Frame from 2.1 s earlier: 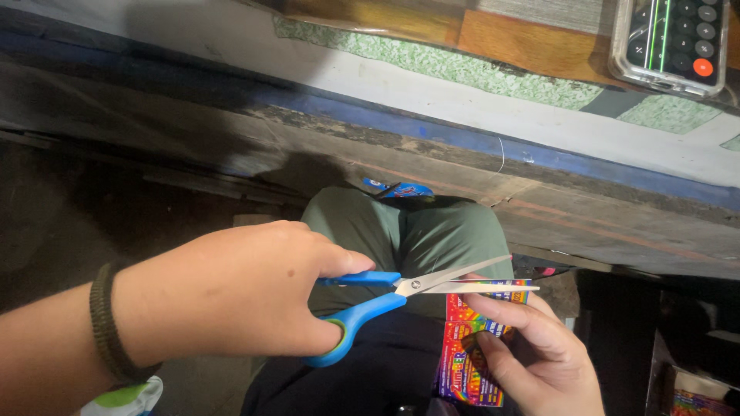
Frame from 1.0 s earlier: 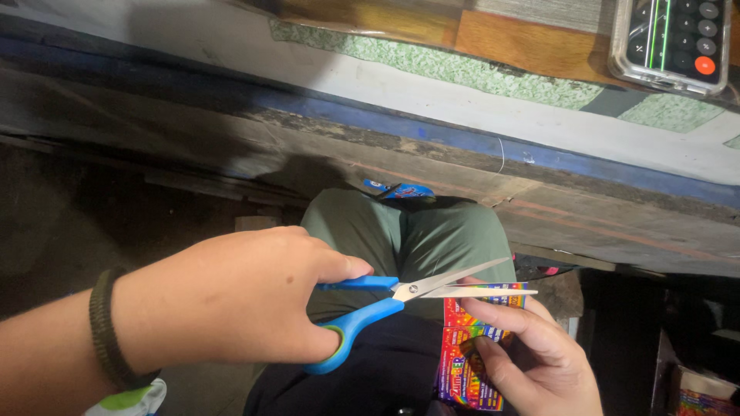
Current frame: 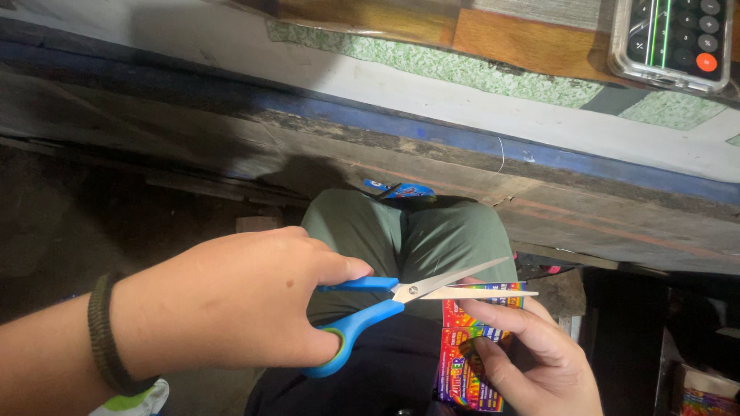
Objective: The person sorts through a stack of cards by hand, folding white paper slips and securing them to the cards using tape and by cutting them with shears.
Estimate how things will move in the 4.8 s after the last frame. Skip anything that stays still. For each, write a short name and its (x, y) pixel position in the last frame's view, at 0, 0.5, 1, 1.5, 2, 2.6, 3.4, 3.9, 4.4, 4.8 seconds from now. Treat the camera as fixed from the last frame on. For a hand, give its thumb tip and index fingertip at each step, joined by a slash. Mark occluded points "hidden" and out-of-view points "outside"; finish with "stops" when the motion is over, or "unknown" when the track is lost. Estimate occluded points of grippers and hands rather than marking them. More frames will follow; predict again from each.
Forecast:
blue-handled scissors: (400, 292) (400, 296) (397, 297) (396, 299) (395, 298) (395, 294) (390, 296) (384, 267) (408, 231) (415, 252)
stack of rainbow-printed cards: (476, 347) (476, 348) (472, 352) (472, 351) (470, 352) (468, 349) (464, 347) (458, 337) (462, 330) (456, 340)
left hand: (334, 341)/(364, 303) (332, 346)/(359, 303) (331, 345)/(357, 305) (323, 340)/(360, 296) (317, 330)/(363, 292) (315, 322)/(358, 288) (319, 322)/(355, 292) (335, 334)/(355, 285) (426, 305)/(425, 260) (433, 315)/(435, 274)
right hand: (481, 349)/(468, 309) (481, 350)/(467, 310) (478, 354)/(463, 312) (477, 354)/(463, 312) (475, 354)/(463, 312) (471, 352)/(460, 312) (470, 354)/(451, 313) (464, 340)/(447, 299) (465, 312)/(500, 238) (461, 319)/(484, 287)

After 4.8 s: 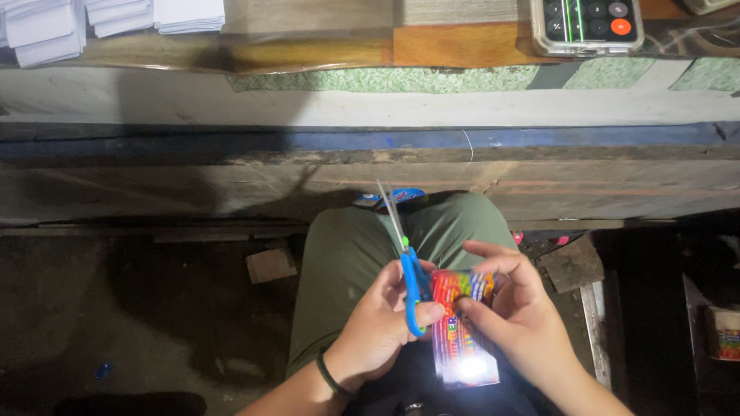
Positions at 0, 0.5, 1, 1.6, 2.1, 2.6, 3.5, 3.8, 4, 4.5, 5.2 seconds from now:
blue-handled scissors: (407, 252) (375, 256) (420, 258) (478, 238) (467, 221) (427, 271) (363, 257) (364, 257) (390, 267) (378, 292) (389, 312)
stack of rainbow-printed cards: (462, 327) (462, 327) (472, 306) (501, 278) (501, 285) (481, 340) (479, 326) (480, 321) (479, 328) (468, 339) (465, 350)
left hand: (435, 307)/(432, 269) (425, 311)/(404, 264) (451, 303)/(433, 263) (486, 279)/(479, 247) (486, 280)/(474, 241) (459, 321)/(441, 273) (414, 309)/(394, 265) (411, 311)/(392, 267) (422, 325)/(407, 271) (331, 368)/(347, 308) (317, 366)/(345, 336)
right hand: (464, 306)/(478, 270) (459, 327)/(459, 299) (505, 283)/(500, 247) (526, 246)/(529, 244) (532, 237)/(514, 228) (511, 276)/(484, 271) (515, 286)/(505, 249) (521, 283)/(511, 246) (508, 295)/(539, 238) (474, 316)/(467, 287) (471, 335)/(461, 310)

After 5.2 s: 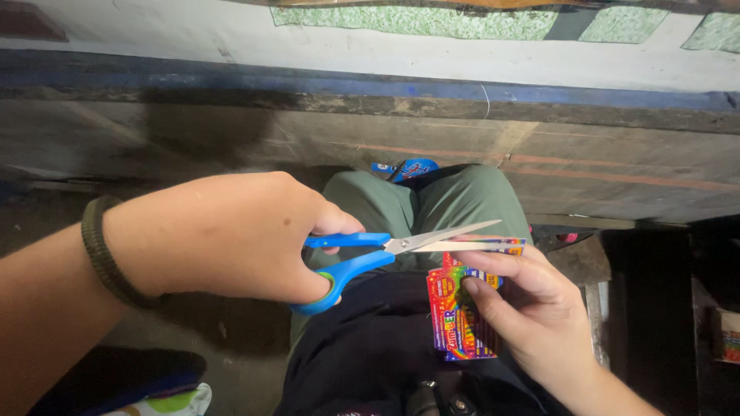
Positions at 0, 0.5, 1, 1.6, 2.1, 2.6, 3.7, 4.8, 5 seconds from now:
blue-handled scissors: (393, 246) (396, 251) (398, 254) (399, 256) (399, 257) (398, 258) (396, 265) (404, 272) (403, 273)
stack of rainbow-printed cards: (466, 300) (463, 303) (460, 306) (460, 309) (460, 309) (460, 309) (461, 316) stops
left hand: (320, 286)/(349, 268) (329, 296)/(365, 271) (327, 299)/(372, 261) (325, 303)/(376, 261) (325, 303)/(375, 268) (327, 303)/(372, 267) (328, 301)/(362, 279) (330, 314)/(370, 290) (327, 311)/(362, 295)
right hand: (473, 288)/(465, 261) (472, 293)/(463, 267) (471, 296)/(461, 268) (470, 301)/(460, 274) (470, 301)/(461, 273) (468, 301)/(461, 272) (465, 308)/(455, 278) (463, 313)/(454, 283) (463, 316)/(453, 283)

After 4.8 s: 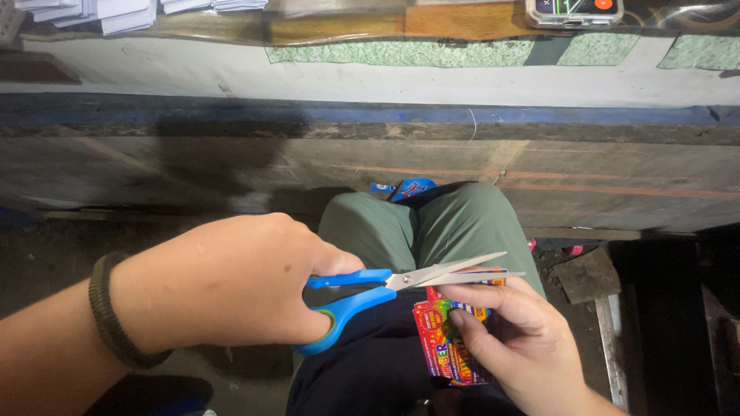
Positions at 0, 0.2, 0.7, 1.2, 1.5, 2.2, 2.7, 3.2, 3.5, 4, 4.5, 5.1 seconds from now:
blue-handled scissors: (395, 281) (395, 282) (395, 283) (395, 283) (394, 284) (368, 170) (410, 241) (378, 237) (375, 246) stops
stack of rainbow-printed cards: (453, 327) (454, 329) (454, 329) (454, 330) (454, 331) (460, 327) (465, 305) (450, 307) (439, 304) (452, 305) (446, 297) (469, 299)
left hand: (326, 323)/(364, 300) (323, 320)/(358, 305) (327, 317)/(360, 297) (332, 324)/(344, 301) (323, 319)/(351, 297) (364, 260)/(371, 206) (433, 305)/(431, 266) (411, 290)/(407, 255) (423, 293)/(406, 259) (426, 290)/(406, 257) (425, 289)/(403, 255) (428, 294)/(408, 258)
right hand: (459, 322)/(447, 292) (459, 324)/(446, 292) (457, 324)/(445, 292) (458, 325)/(444, 292) (457, 325)/(442, 293) (464, 308)/(474, 244) (473, 274)/(487, 235) (464, 302)/(471, 295) (493, 332)/(468, 329) (554, 292)/(475, 283) (462, 330)/(468, 293) (469, 305)/(505, 248)

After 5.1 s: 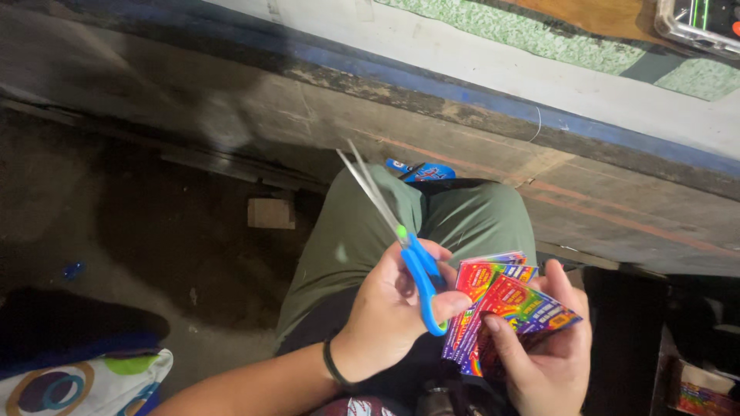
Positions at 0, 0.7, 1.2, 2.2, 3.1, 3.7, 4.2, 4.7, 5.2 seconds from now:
blue-handled scissors: (406, 239) (399, 231) (392, 233) (391, 230) (395, 233) (379, 225) (391, 203) (410, 200) (410, 186)
stack of rainbow-printed cards: (491, 314) (487, 315) (483, 313) (480, 309) (480, 309) (478, 291) (475, 242) (471, 232) (473, 236)
left hand: (460, 305)/(442, 259) (451, 295)/(438, 252) (445, 285)/(427, 245) (441, 280)/(422, 246) (442, 284)/(421, 248) (429, 271)/(418, 241) (445, 249)/(429, 217) (443, 231)/(423, 186) (445, 222)/(425, 184)
right hand: (490, 320)/(544, 271) (504, 320)/(525, 296) (507, 321)/(525, 318) (507, 319)/(527, 295) (500, 326)/(523, 310) (492, 318)/(498, 291) (479, 260)/(493, 230) (476, 242)/(488, 216) (478, 247)/(493, 220)

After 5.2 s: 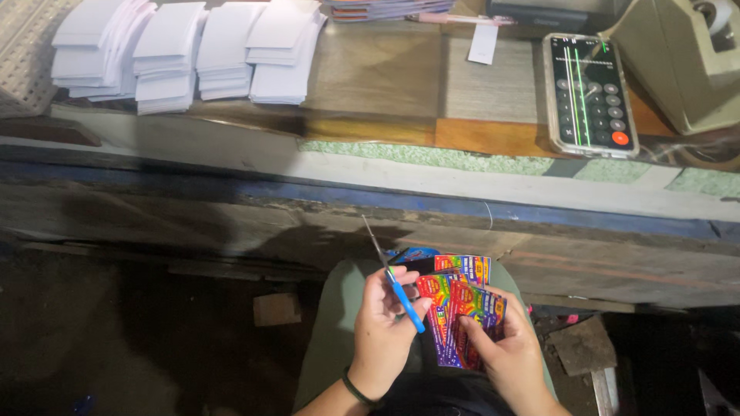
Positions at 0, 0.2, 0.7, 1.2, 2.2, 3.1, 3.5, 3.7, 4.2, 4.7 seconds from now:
blue-handled scissors: (392, 277) (416, 285) (462, 291) (466, 303) (358, 80) (449, 291) (453, 300) (451, 299) (456, 310) (444, 304)
stack of rainbow-printed cards: (457, 312) (473, 317) (481, 333) (493, 329) (505, 327) (504, 358) (501, 368) (501, 371) (514, 364) (524, 354)
small pile of rainbow-printed cards: hidden hidden hidden hidden (412, 127) (369, 109) stops
left hand: (428, 305)/(405, 272) (442, 314)/(425, 281) (478, 326)/(467, 297) (485, 340)/(473, 307) (397, 132)/(381, 100) (472, 348)/(463, 315) (478, 358)/(472, 326) (478, 358)/(470, 326) (485, 370)/(474, 335) (490, 360)/(471, 327)
right hand: (465, 320)/(474, 292) (472, 325)/(485, 293) (480, 330)/(483, 311) (503, 327)/(500, 309) (513, 318)/(518, 289) (519, 349)/(550, 312) (516, 350)/(516, 323) (512, 349)/(524, 325) (526, 333)/(542, 306) (578, 329)/(516, 277)

